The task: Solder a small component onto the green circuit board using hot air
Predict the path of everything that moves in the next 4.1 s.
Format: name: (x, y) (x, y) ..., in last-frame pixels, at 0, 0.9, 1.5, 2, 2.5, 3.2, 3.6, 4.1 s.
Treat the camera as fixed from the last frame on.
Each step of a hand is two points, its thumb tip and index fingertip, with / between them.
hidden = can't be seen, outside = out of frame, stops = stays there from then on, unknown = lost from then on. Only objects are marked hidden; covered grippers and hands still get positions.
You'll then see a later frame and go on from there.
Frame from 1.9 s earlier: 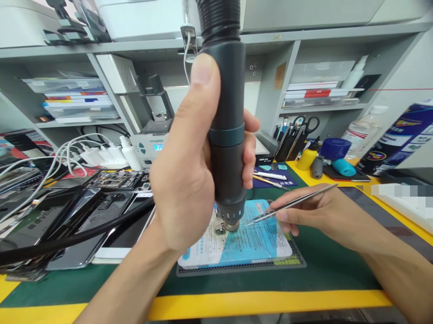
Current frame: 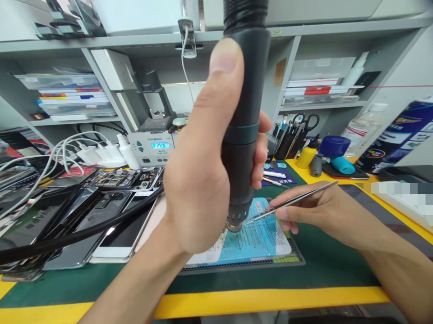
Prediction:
black hot air gun handle: (242, 132) (244, 132) (231, 133) (241, 131) (236, 120) (226, 103) (238, 117) (230, 119)
left hand: (228, 46)/(271, 133) (231, 51)/(272, 135) (214, 31)/(253, 125) (235, 54)/(259, 128) unknown

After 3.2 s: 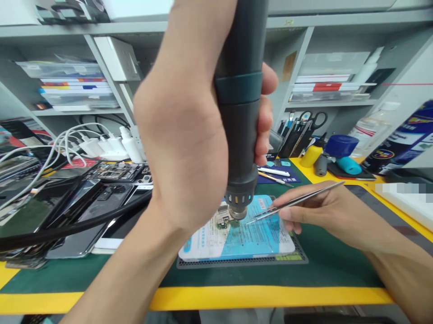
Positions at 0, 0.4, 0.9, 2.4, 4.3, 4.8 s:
black hot air gun handle: (239, 90) (252, 106) (242, 107) outside hidden outside
metal tweezers: (297, 201) (297, 201) (296, 201) (308, 192) (308, 188) (297, 189)
left hand: (217, 11)/(273, 86) outside/(278, 101) (225, 1)/(267, 102) unknown
right hand: (277, 215)/(270, 208) (277, 215)/(270, 209) (275, 214)/(269, 210) (291, 199)/(281, 198) (292, 194)/(282, 195) (285, 193)/(278, 194)

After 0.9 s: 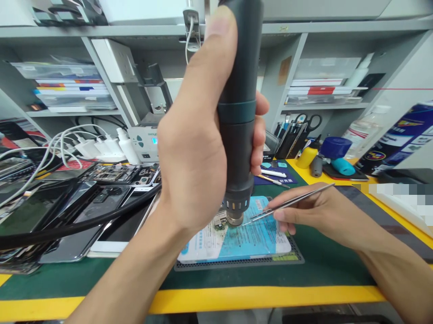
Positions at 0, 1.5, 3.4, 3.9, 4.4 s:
black hot air gun handle: (237, 112) outside hidden (118, 5) (118, 5)
metal tweezers: (291, 202) (303, 192) (303, 189) (292, 190) (288, 192)
right hand: (271, 215)/(266, 211) (287, 200)/(277, 199) (288, 195)/(278, 196) (281, 194)/(274, 195) (275, 196)/(269, 197)

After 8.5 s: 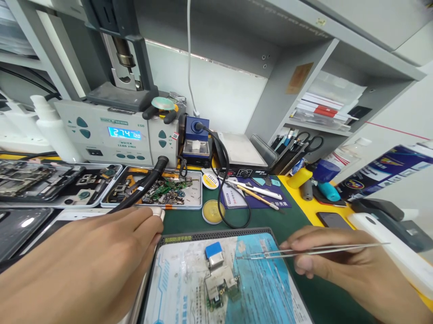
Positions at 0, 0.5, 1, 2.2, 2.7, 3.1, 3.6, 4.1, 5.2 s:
metal tweezers: (313, 251) (322, 251) (306, 227) (329, 248) (354, 277) (340, 255) (282, 206) (241, 194) (229, 191)
right hand: (290, 258)/(288, 252) (293, 258)/(292, 254) (301, 227)/(294, 223) (306, 253)/(304, 243) (306, 274)/(306, 264) (297, 257)/(296, 245) (247, 208)/(242, 207) (213, 197)/(208, 201) (214, 197)/(208, 200)

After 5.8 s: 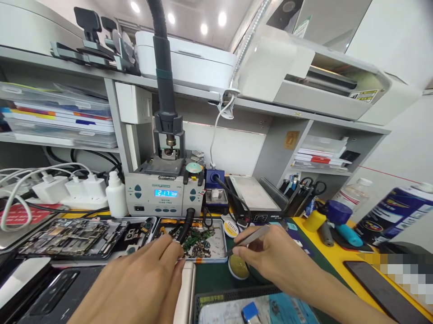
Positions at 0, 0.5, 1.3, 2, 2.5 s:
right hand: (238, 246)/(240, 259) (240, 245)/(240, 259) (239, 243)/(252, 269) (236, 238)/(240, 254) (234, 233)/(249, 260)

